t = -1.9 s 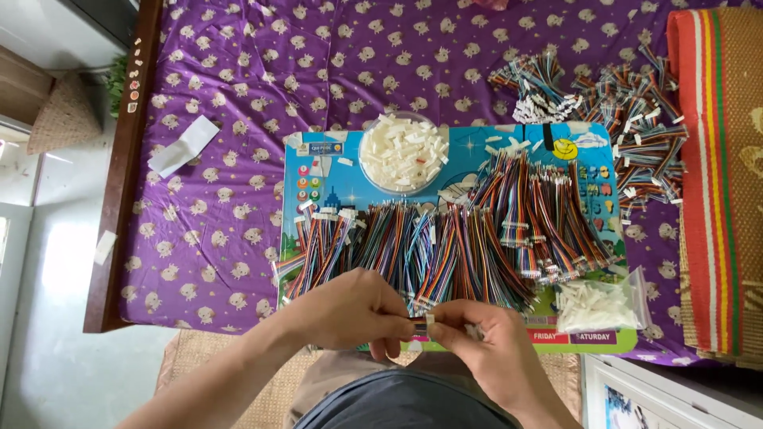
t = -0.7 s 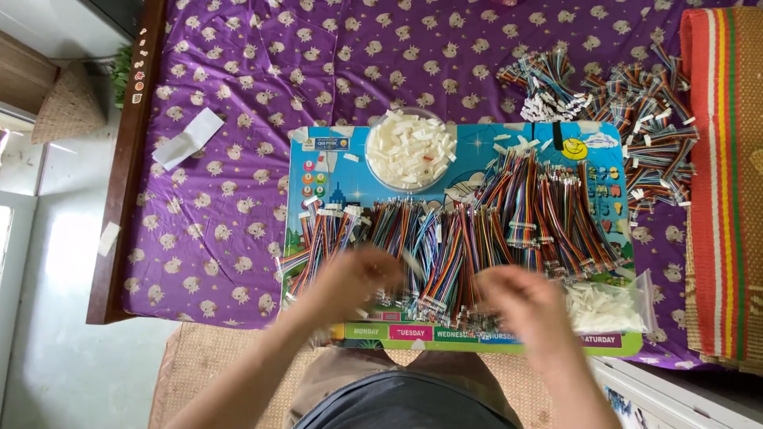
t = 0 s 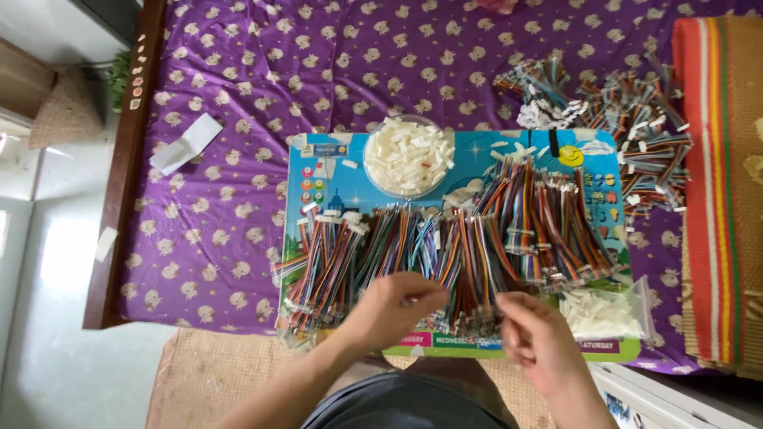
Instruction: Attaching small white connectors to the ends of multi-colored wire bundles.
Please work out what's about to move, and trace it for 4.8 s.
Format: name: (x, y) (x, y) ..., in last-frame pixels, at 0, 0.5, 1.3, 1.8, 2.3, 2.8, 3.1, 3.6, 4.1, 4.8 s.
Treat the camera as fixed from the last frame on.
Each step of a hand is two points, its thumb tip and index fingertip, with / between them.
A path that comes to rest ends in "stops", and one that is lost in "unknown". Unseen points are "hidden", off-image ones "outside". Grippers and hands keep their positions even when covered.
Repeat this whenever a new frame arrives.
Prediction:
multi-colored wire bundle: (489, 272) (467, 273) (454, 251) (448, 251) (458, 261) (461, 327) (450, 330) (443, 334) (437, 335) (433, 344)
left hand: (443, 297)/(449, 297) (448, 313)/(453, 303) (460, 308)/(454, 319) (469, 267)/(478, 277) (480, 222)/(492, 236) (517, 307)/(507, 325) (509, 303)/(505, 319) (499, 307)/(496, 319) (493, 305)/(492, 316) (489, 313)/(481, 327)
right hand: (504, 302)/(495, 303) (488, 313)/(464, 317) (453, 324)/(444, 340) (456, 311)/(462, 330) (476, 307)/(461, 305) (512, 268)/(502, 300) (504, 273)/(493, 290) (509, 277)/(509, 318) (511, 283)/(509, 337) (504, 285)/(490, 319)

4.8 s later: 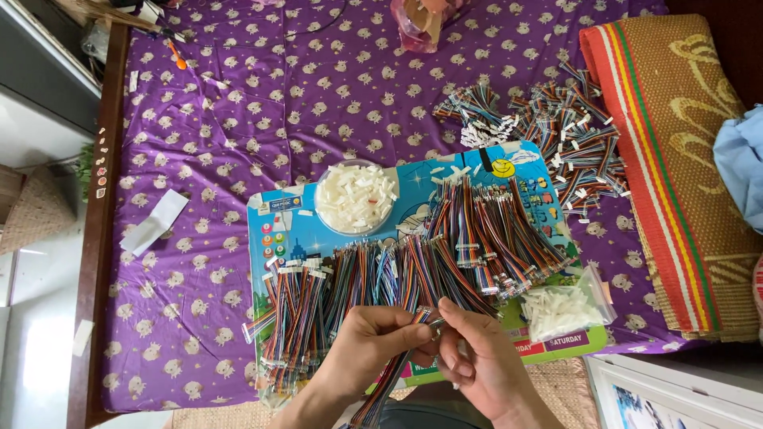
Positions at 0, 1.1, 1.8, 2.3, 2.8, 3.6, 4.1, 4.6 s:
multi-colored wire bundle: (392, 372) (392, 380) (385, 373) (385, 378) (378, 389) (354, 391) (352, 385) (350, 377)
small white connector: hidden hidden (441, 323) (422, 327) (413, 364) (427, 369) (427, 366) (422, 360)
handful of white connectors: hidden hidden (456, 342) (445, 362) (447, 367) (462, 362) (463, 360) (458, 355)
left hand: (431, 331)/(427, 346) (435, 340)/(442, 350) (420, 330)/(432, 338) (423, 362)/(427, 373) (414, 385)/(412, 398) (412, 385)/(409, 396) (411, 376)/(404, 392) (409, 370)/(402, 383)
right hand: (445, 302)/(438, 336) (442, 307)/(455, 369) (449, 310)/(428, 292) (428, 332)/(419, 324) (421, 388)/(406, 362) (432, 372)/(423, 358) (432, 370)/(422, 356) (427, 364)/(421, 351)

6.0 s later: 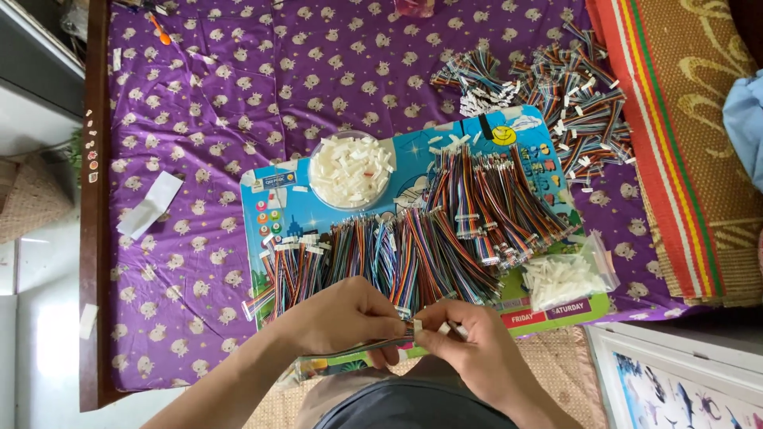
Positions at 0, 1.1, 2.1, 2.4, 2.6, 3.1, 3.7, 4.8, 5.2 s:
multi-colored wire bundle: (354, 349) (386, 328) (382, 322) (371, 314) (364, 314) (294, 302) (290, 295) stops
multi-colored wire bundle: hidden hidden hidden hidden hidden (438, 271) (416, 254) (386, 354) (389, 359)
small white connector: (417, 330) (418, 317) (413, 315) (411, 315) (405, 316) (293, 245) hidden hidden hidden
handful of white connectors: (452, 329) (452, 315) (444, 315) (443, 315) (436, 316) hidden hidden hidden hidden
left hand: (407, 332)/(398, 358) (400, 318)/(380, 344) (397, 315)/(388, 334) (387, 301)/(381, 323) (388, 304)/(381, 324) (301, 259)/(288, 240) (425, 299)/(409, 322) (429, 302)/(422, 327) (418, 312)/(425, 326)
right hand: (413, 336)/(410, 337) (414, 324)/(414, 327) (412, 316)/(411, 316) (411, 320)/(411, 320) (406, 324)/(406, 321) (437, 299)/(455, 285) (426, 311)/(418, 327) (427, 282)/(414, 296) (428, 285)/(412, 297)

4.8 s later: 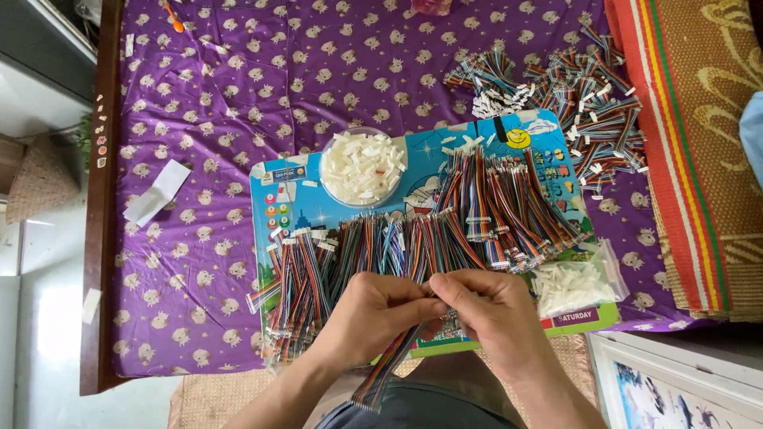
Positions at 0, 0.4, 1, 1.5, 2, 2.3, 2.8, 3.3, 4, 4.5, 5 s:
multi-colored wire bundle: (395, 353) (398, 358) (380, 333) (381, 361) (372, 351) (379, 357) (356, 350) (353, 349) (358, 346) (360, 355) (364, 358)
small white connector: hidden hidden (451, 303) (434, 313) (427, 310) (424, 308) (430, 330) (428, 329) (441, 333) (439, 336) (430, 332)
handful of white connectors: hidden hidden (471, 327) (455, 349) (458, 349) (452, 349) (464, 351) (462, 353) hidden hidden hidden
left hand: (444, 303)/(435, 328) (433, 312)/(438, 327) (416, 294)/(425, 306) (424, 331)/(431, 343) (417, 330)/(422, 343) (429, 333)/(433, 342) (412, 343)/(410, 355) (412, 343)/(403, 357) (419, 323)/(412, 340) (419, 330)/(415, 348) (420, 343)/(418, 358)
right hand: (441, 283)/(427, 296) (442, 286)/(425, 297) (455, 304)/(432, 282) (435, 312)/(422, 309) (435, 321)/(419, 311) (429, 332)/(416, 308) (438, 327)/(424, 320) (434, 330)/(419, 322) (438, 317)/(428, 313) (439, 321)/(429, 320) (434, 343)/(422, 323)

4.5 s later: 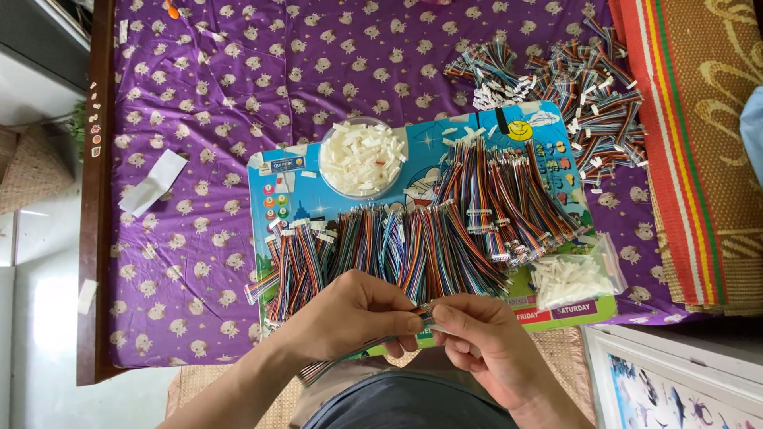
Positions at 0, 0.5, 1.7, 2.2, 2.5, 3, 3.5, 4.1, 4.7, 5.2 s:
multi-colored wire bundle: (361, 348) (366, 351) (359, 335) (357, 340) (361, 343) (362, 341) (402, 325) (400, 306) (307, 273) (298, 263)
small white connector: (440, 329) (431, 325) (432, 328) (430, 323) (429, 329) (428, 321) (423, 322) (418, 306) (323, 230) (322, 231)
left hand: (422, 323)/(418, 341) (423, 336)/(420, 351) (417, 342)/(408, 354) (418, 339)/(411, 353) (415, 341)/(408, 353) (419, 332)/(414, 351) (406, 327)/(388, 350) (403, 315)/(389, 330) (351, 262)/(333, 244) (441, 302)/(452, 315)
right hand: (441, 314)/(430, 313) (435, 336)/(423, 316) (441, 335)/(429, 327) (436, 330)/(428, 322) (431, 333)/(426, 326) (425, 329)/(420, 326) (416, 331)/(409, 329) (421, 315)/(415, 306) (444, 299)/(461, 297) (446, 312)/(436, 324)

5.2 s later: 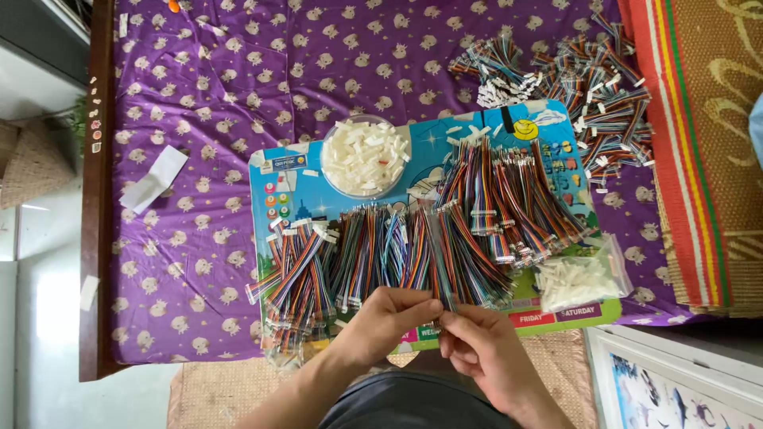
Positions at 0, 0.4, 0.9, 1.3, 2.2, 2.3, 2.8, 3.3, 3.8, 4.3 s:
multi-colored wire bundle: (440, 260) (423, 244) (408, 267) (400, 336) (385, 332) (378, 326) (381, 359) (376, 365) (357, 362) (355, 359)
small white connector: hidden hidden hidden hidden hidden (452, 296) (428, 315) (428, 324) (433, 341) (434, 340)
handful of white connectors: hidden hidden hidden hidden (476, 315) (467, 317) (462, 338) (472, 350) (483, 364) hidden
left hand: (442, 305)/(453, 318) (440, 303)/(431, 321) (401, 237)/(420, 246) (447, 290)/(444, 308) (428, 286)/(433, 300) (414, 281)/(424, 292) (425, 338)/(429, 351) (425, 352)/(430, 360) (415, 358)/(412, 370) (418, 359)/(409, 372)
right hand: (447, 315)/(437, 327) (429, 320)/(428, 347) (427, 341)/(420, 359) (458, 286)/(446, 299) (465, 275)/(434, 262) (458, 290)/(434, 271) (435, 332)/(419, 300) (436, 347)/(423, 318) (441, 341)/(424, 328) (443, 343)/(424, 329)

